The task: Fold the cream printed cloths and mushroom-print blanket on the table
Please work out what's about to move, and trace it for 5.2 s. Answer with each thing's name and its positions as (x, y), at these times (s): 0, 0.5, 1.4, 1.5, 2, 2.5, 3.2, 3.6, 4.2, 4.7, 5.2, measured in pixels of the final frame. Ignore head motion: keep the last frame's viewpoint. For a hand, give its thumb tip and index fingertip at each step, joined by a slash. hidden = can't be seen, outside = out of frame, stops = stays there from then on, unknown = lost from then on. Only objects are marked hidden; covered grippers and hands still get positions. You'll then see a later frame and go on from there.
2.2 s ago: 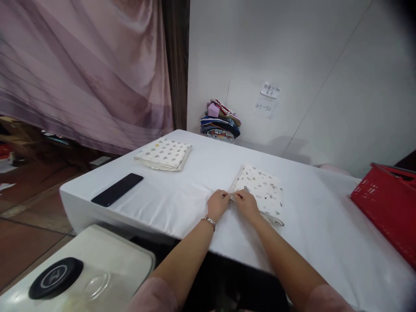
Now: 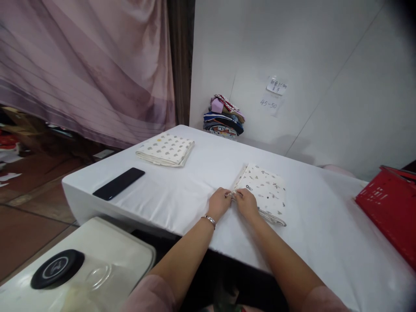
left hand: (229, 196)/(231, 195) (230, 196)/(231, 195) (228, 196)/(231, 187) (228, 195)/(230, 186) (225, 193)/(227, 186) (230, 195)/(232, 196) (228, 195)/(231, 197) (228, 192)/(230, 194) (231, 195)/(231, 196) (229, 192)/(232, 194) (233, 198)/(231, 199)

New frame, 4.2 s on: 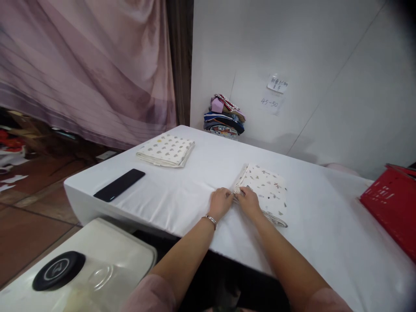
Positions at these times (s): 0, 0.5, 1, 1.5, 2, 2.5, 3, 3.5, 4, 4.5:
folded cream mushroom-print blanket: (263, 191) (263, 190) (262, 190) (259, 189) (258, 192) (256, 195) stops
left hand: (231, 195)/(231, 197) (229, 192)/(233, 194) (234, 198)/(232, 199) (228, 195)/(229, 191) (231, 191)/(230, 189) (230, 193)/(229, 189) (231, 193)/(230, 191) stops
right hand: (238, 194)/(236, 191) (237, 194)/(236, 191) (240, 192)/(238, 190) (236, 195)/(234, 195) (239, 212)/(229, 195) (248, 178)/(241, 178) (248, 180)/(245, 182) (244, 177)/(240, 179) (245, 179)/(242, 180) (247, 179)/(241, 180)

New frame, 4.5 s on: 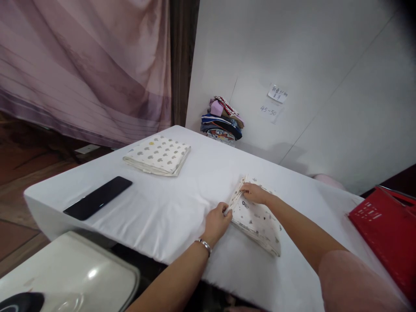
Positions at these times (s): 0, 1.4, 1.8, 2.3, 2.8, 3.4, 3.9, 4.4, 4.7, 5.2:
right hand: (246, 194)/(239, 194) (243, 191)/(242, 194) (243, 194)/(238, 192) (242, 194)/(238, 192) (244, 194)/(239, 194) (242, 189)/(240, 190) (239, 191)/(234, 189) (244, 186)/(244, 180) (246, 183)/(244, 179) (248, 176)/(248, 179)

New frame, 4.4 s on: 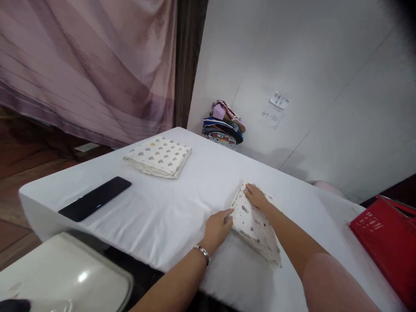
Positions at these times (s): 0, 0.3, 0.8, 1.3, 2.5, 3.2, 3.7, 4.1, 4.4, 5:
folded cream mushroom-print blanket: (255, 220) (255, 221) (256, 221) (256, 219) (259, 210) (261, 213) (260, 215) (260, 215) (267, 226) (273, 230)
left hand: (230, 218)/(233, 210) (229, 218)/(234, 211) (230, 218)/(234, 211) (229, 219)/(235, 211) (228, 216)/(228, 210) (229, 214)/(226, 216) (230, 214)/(226, 215) (232, 220)/(229, 218) (253, 254)/(249, 239) (258, 251)/(251, 240)
right hand: (245, 191)/(245, 185) (246, 188)/(244, 184) (249, 181)/(249, 184) unknown

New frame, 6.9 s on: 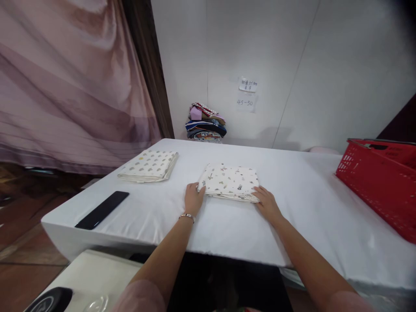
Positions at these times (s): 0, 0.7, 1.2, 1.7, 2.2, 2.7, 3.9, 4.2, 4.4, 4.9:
left hand: (204, 187)/(200, 184) (208, 191)/(211, 189) (217, 194)/(221, 189) (224, 194)/(225, 190) (223, 192)/(225, 191) stops
right hand: (260, 201)/(252, 194) (263, 198)/(262, 191) (248, 197)/(245, 194) (232, 194)/(230, 193) stops

